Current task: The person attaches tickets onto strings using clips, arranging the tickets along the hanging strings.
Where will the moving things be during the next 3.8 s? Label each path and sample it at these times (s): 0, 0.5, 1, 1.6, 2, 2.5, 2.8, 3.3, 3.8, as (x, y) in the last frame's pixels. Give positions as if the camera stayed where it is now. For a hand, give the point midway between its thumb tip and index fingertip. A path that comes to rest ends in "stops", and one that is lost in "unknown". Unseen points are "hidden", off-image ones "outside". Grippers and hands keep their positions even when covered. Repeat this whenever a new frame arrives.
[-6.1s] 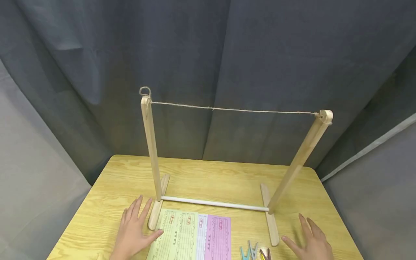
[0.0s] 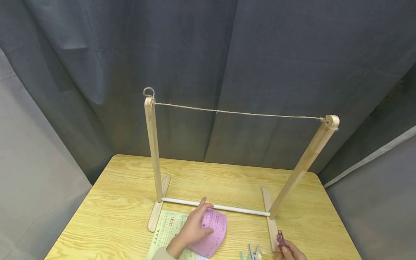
pink ticket: (211, 234) (211, 223) (209, 215) (204, 206) (201, 200) (197, 197) (195, 194) (189, 186) (185, 170)
purple clip: (281, 240) (276, 232) (276, 224) (272, 216) (273, 210) (270, 200) (266, 192) (258, 185) (248, 172)
left hand: (219, 216) (217, 217) (215, 209) (209, 197) (206, 192) (204, 188) (202, 185) (195, 176) (189, 155)
right hand: (281, 238) (281, 232) (278, 223) (276, 216) (272, 209) (268, 200) (266, 190) (259, 182) (249, 170)

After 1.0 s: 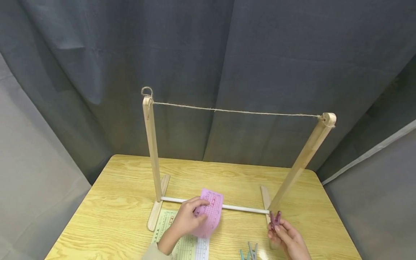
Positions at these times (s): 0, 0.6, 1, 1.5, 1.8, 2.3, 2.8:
pink ticket: (208, 214) (203, 204) (200, 199) (197, 196) (195, 193) (188, 185) (184, 169)
purple clip: (274, 222) (271, 214) (271, 207) (269, 198) (264, 190) (256, 183) (247, 171)
left hand: (214, 207) (208, 196) (205, 190) (203, 186) (201, 184) (194, 175) (188, 154)
right hand: (277, 221) (275, 214) (270, 206) (266, 197) (265, 188) (257, 180) (248, 168)

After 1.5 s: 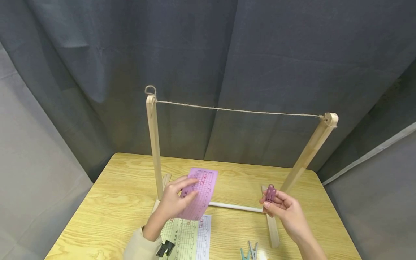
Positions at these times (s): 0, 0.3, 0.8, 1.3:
pink ticket: (198, 194) (196, 191) (190, 183) (186, 167)
purple clip: (270, 197) (266, 189) (258, 182) (249, 170)
left hand: (205, 185) (202, 183) (196, 173) (190, 153)
right hand: (268, 196) (266, 187) (259, 180) (250, 167)

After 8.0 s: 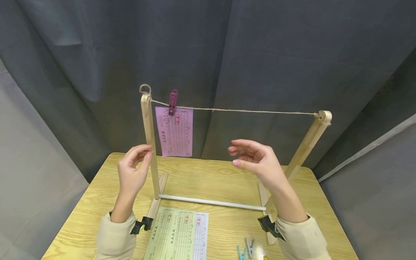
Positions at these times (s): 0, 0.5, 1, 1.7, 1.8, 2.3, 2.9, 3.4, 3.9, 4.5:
left hand: (160, 150) (174, 168) (188, 183) (197, 201) (196, 203) (193, 208) (187, 209) (185, 211) (185, 212) (184, 215)
right hand: (237, 153) (248, 168) (254, 184) (255, 207) (256, 210) (257, 223) (256, 232) (254, 237) (253, 239) (253, 240)

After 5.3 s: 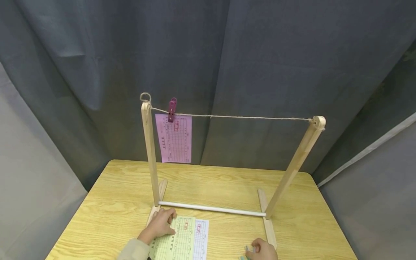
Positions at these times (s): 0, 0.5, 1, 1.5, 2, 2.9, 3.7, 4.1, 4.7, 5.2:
pale yellow ticket: (183, 239) (183, 239) (182, 240) (181, 240) (180, 241) (179, 235) (186, 223) (189, 219) (193, 210) (197, 204)
gray clip: (250, 251) (253, 248) (255, 247) (255, 246) (255, 244) (257, 241) (255, 232) (255, 229) (256, 221) (257, 213)
left hand: (183, 222) (183, 224) (184, 222) (183, 223) (184, 222) (181, 218) (185, 216) (187, 213) (189, 203) (193, 196)
right hand: (254, 246) (256, 242) (258, 238) (259, 237) (259, 235) (261, 229) (260, 222) (261, 218) (262, 209) (263, 202)

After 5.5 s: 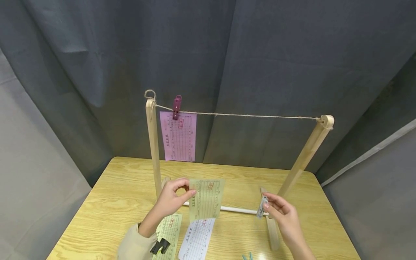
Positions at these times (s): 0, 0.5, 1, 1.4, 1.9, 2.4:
pale yellow ticket: (205, 199) (210, 190) (211, 174) (214, 165) (217, 156) (216, 150)
gray clip: (262, 207) (260, 198) (259, 187) (261, 177) (262, 164) (261, 141)
left hand: (200, 190) (203, 181) (204, 167) (207, 158) (210, 149) (210, 140)
right hand: (268, 198) (266, 189) (266, 179) (267, 169) (268, 155) (270, 135)

